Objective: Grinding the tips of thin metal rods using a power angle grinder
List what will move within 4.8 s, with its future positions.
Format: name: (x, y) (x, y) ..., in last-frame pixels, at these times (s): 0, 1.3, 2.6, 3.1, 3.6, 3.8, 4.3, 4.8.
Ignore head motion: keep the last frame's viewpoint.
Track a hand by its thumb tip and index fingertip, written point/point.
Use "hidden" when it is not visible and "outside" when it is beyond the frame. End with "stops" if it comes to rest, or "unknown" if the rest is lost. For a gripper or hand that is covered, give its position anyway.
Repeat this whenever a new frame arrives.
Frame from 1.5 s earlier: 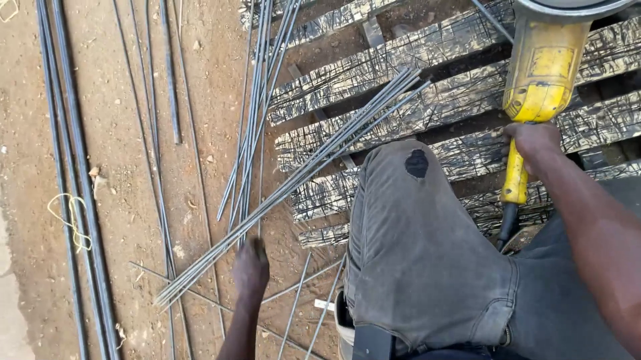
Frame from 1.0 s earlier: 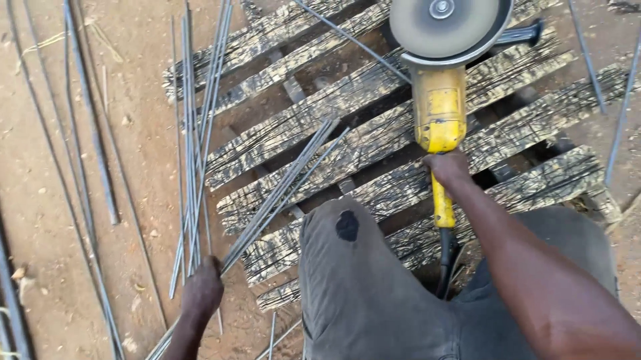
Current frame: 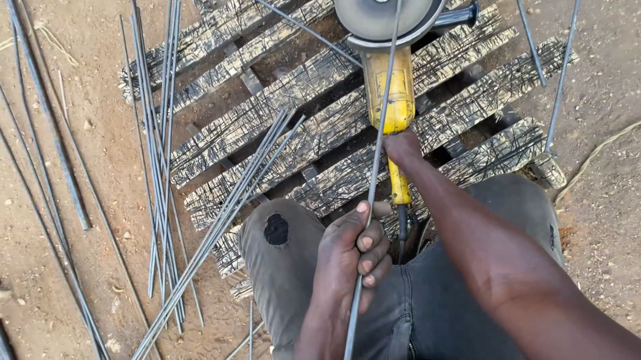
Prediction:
thin metal rod: (373, 190) (366, 200) (366, 211) (343, 219) (228, 321) (249, 343) (247, 354) (247, 354)
left hand: (365, 204)/(387, 207) (372, 229)/(367, 227) (367, 231)/(374, 244) (329, 239)/(346, 255) (219, 350)/(225, 359) (213, 338)/(218, 348) (202, 263)/(202, 253) (204, 251)/(209, 232)

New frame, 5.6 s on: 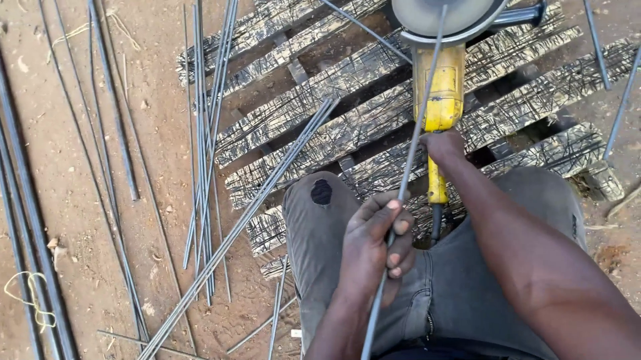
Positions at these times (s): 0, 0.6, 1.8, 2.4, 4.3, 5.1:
thin metal rod: (403, 195) (413, 199) (417, 184) (408, 186) hidden hidden
left hand: (400, 205)/(403, 199) (412, 218)/(411, 215) (419, 221)/(409, 215) (403, 217)/(412, 220) (253, 343)/(252, 345) (224, 223)/(230, 227)
right hand: (424, 141)/(425, 137) (424, 140)/(426, 135) (422, 141)/(425, 137) (421, 144)/(429, 135) (428, 143)/(438, 139) (429, 141)/(439, 137)

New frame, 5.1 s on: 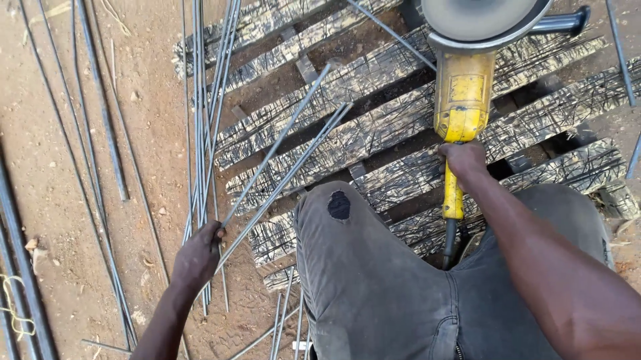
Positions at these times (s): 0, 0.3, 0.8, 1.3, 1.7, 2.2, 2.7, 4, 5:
thin metal rod: (230, 215) (319, 190) (453, 202) (451, 196) (449, 198) (441, 197) (455, 199) (446, 206) hidden
left hand: (221, 230)/(226, 234) (298, 227)/(300, 235) (442, 213)/(467, 229) (445, 207)/(464, 222) (454, 210)/(453, 231) (452, 216)/(439, 219) (459, 216)/(452, 229) (440, 211)/(453, 232) (256, 348)/(259, 356)

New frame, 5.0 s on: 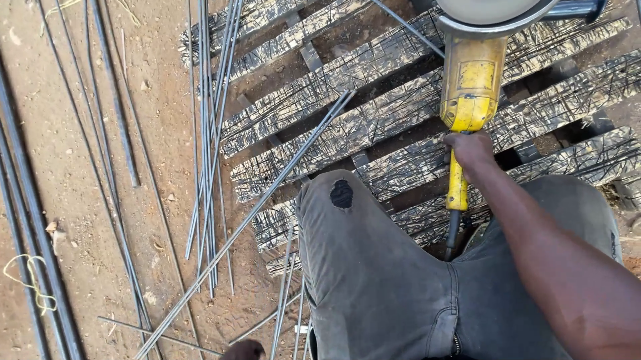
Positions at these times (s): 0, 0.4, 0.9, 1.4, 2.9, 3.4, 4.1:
thin metal rod: hidden hidden hidden (255, 214) (439, 184) (438, 185) (450, 187)
left hand: (260, 331)/(263, 338) (241, 233)/(238, 233) (242, 234)/(238, 232) (241, 232)/(242, 227) (426, 227)/(432, 219) (430, 228)/(428, 219) (441, 236)/(437, 227)

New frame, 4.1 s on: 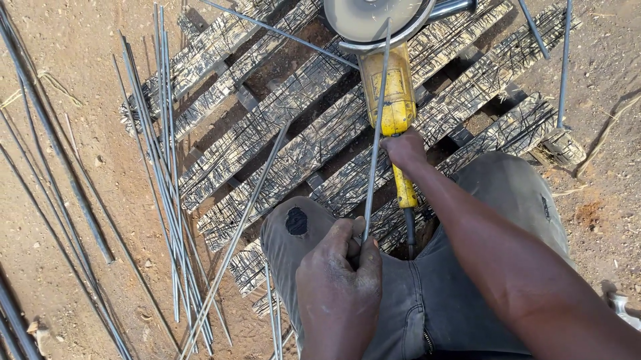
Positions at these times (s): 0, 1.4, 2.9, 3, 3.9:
left hand: (372, 243)/(369, 234) (358, 240)/(357, 237) unknown

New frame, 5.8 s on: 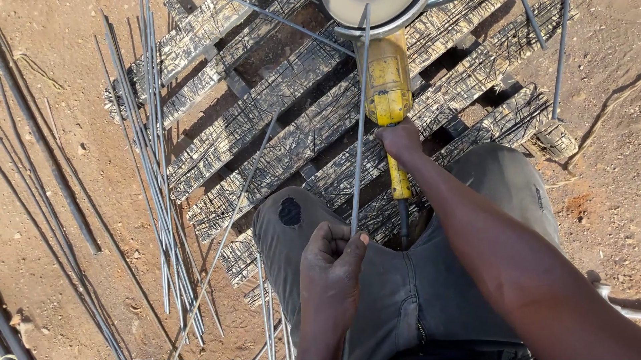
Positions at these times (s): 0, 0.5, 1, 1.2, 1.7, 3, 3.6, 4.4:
thin metal rod: (225, 236) (225, 236) (225, 236) (225, 236) (225, 236) (225, 236) (190, 246) (365, 198)
left hand: (364, 235)/(359, 245) (352, 231)/(374, 239) (361, 233)/(367, 246) (357, 233)/(374, 247) (355, 234)/(377, 243) unknown

